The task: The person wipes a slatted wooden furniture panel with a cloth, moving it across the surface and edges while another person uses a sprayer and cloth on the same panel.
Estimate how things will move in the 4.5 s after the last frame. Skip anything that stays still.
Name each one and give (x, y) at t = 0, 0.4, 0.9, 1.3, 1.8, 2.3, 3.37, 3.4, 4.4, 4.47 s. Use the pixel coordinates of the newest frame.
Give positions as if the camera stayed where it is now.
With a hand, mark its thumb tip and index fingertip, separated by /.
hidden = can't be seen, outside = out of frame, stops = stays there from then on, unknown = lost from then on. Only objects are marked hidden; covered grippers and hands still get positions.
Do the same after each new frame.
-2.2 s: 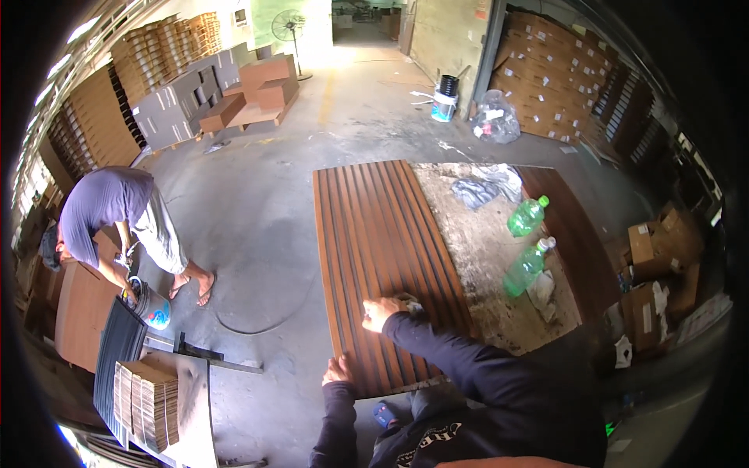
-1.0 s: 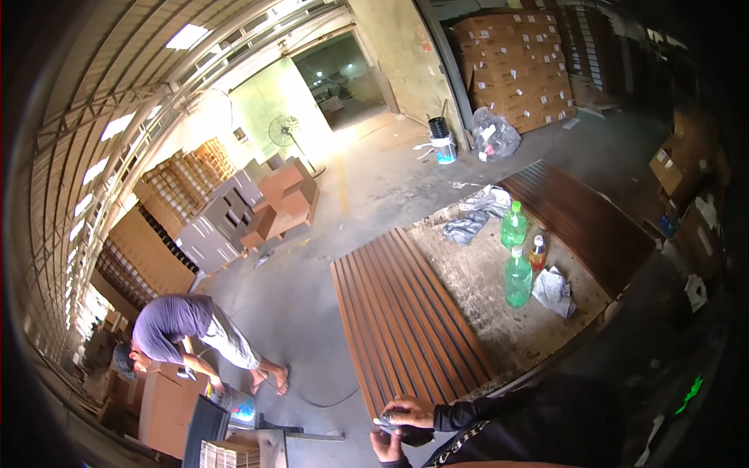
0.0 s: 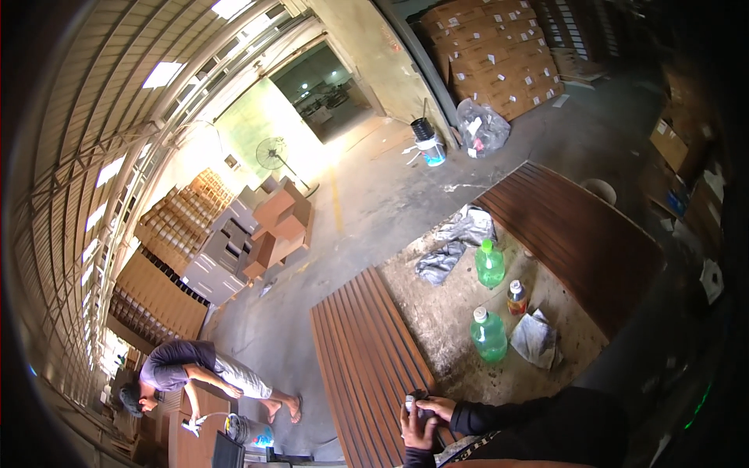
grey stained cloth: (419, 412) (381, 442) (372, 449) (401, 458) (393, 431) (386, 424) (388, 416) (383, 416) (392, 432) (392, 433)
left hand: (434, 418)/(413, 403) (350, 445)/(346, 436) (392, 440)/(384, 435) (425, 450)/(417, 442) (410, 420)/(407, 416) (401, 408)/(398, 406) (398, 398)/(396, 397) (398, 402)/(396, 401) (411, 402)/(406, 402) (411, 403)/(406, 403)
right hand: (417, 402)/(409, 402) (398, 397)/(393, 396) (392, 337)/(395, 319) (401, 357)/(396, 338) (402, 351)/(395, 336) (401, 352)/(395, 338) (407, 351)/(401, 341) (406, 350)/(399, 340) (498, 428)/(486, 427) (508, 428)/(497, 427)

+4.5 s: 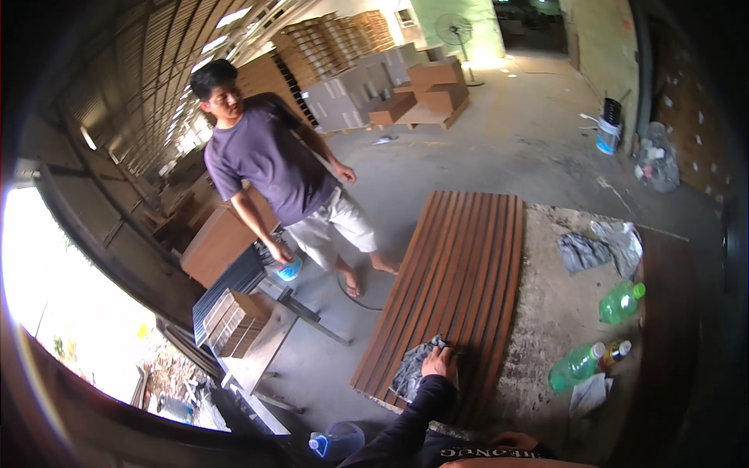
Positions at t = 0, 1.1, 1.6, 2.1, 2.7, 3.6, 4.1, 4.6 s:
grey stained cloth: (417, 367) (414, 359) (422, 354) (424, 351) (425, 348) (402, 396) (408, 382) (414, 353)
left hand: (456, 355)/(452, 351) (444, 351)/(441, 345) (447, 347)/(445, 342) (450, 347)/(450, 341) (449, 342)/(450, 338) (423, 401)/(422, 397) (432, 377)/(431, 372) (440, 345)/(438, 342)
right hand: (496, 448)/(490, 439) (500, 313)/(507, 299) (497, 321)/(503, 301) stops

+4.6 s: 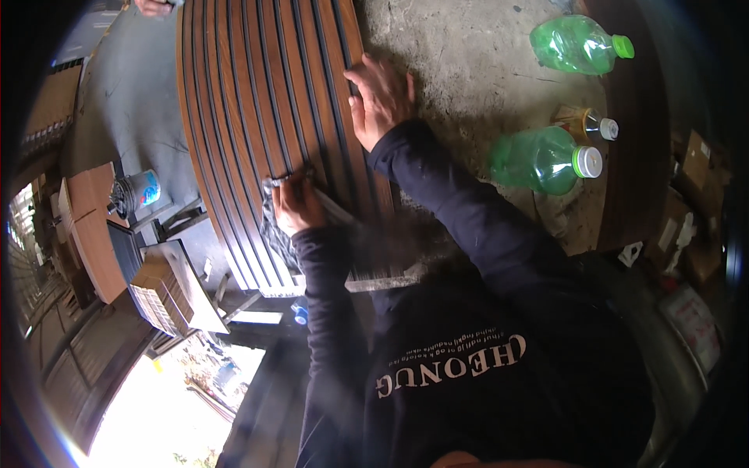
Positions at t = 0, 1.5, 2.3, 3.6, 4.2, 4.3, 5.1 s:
grey stained cloth: (281, 218) (275, 124) (337, 292) (261, 267) (273, 252) (282, 237) (273, 213)
left hand: (302, 182)/(299, 178) (311, 88)/(303, 82) (356, 288)/(354, 286) (267, 237)/(264, 235) (282, 231)/(273, 221) (279, 213)/(271, 201) (274, 206)/(268, 194)

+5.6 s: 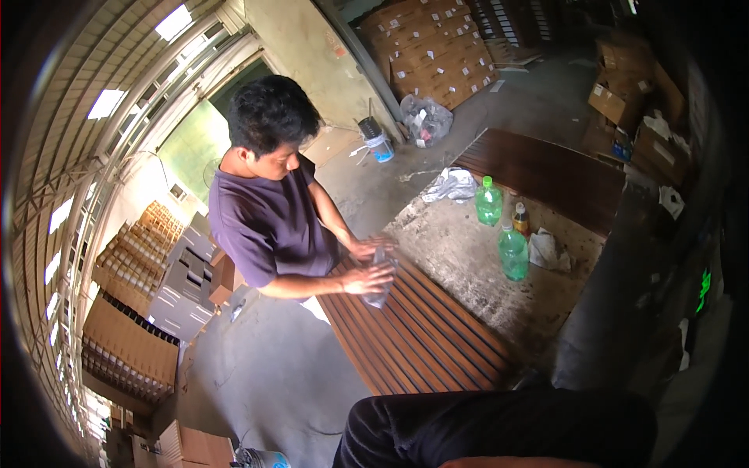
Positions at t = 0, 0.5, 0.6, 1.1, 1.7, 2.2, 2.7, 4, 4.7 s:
grey stained cloth: hidden hidden hidden (407, 427) (433, 428) (434, 430) (423, 423) (491, 291) (491, 291)
white rag: (548, 250) (548, 250) (548, 250) (548, 250) (548, 250) (548, 250) (548, 250) (548, 250) (559, 234)
left hand: (421, 399)/(413, 396) (417, 400)/(410, 397) (416, 404)/(409, 401) (428, 419)/(420, 416) (467, 421)/(440, 403) (466, 415)/(438, 411) (446, 409)/(419, 401) (499, 321)/(483, 304) (549, 325)/(546, 319)
right hand: (370, 423)/(344, 404) (376, 423)/(351, 406) (378, 429)/(352, 413) (401, 445)/(369, 436) (476, 401)/(468, 392) (482, 340)/(478, 323) (484, 336)/(479, 319) (547, 326)/(545, 318) (569, 230)/(556, 232)

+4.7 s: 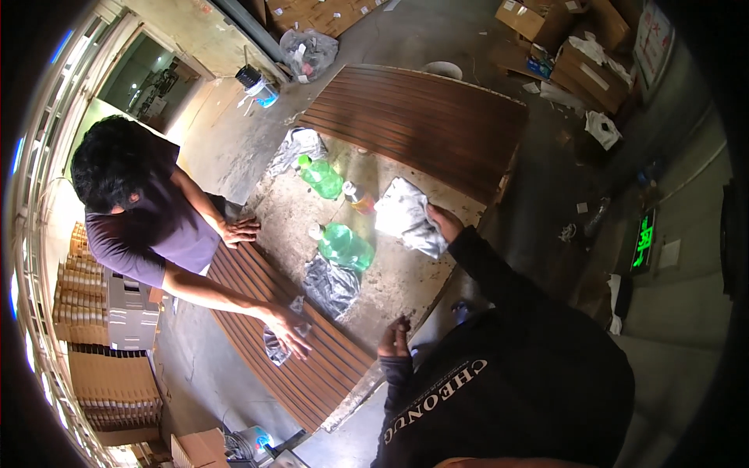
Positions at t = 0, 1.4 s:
white rag: (408, 215) (406, 280)
left hand: (402, 326)/(401, 316) (386, 290)/(387, 283)
right hand: (427, 204)/(411, 206) (418, 271)/(402, 280)

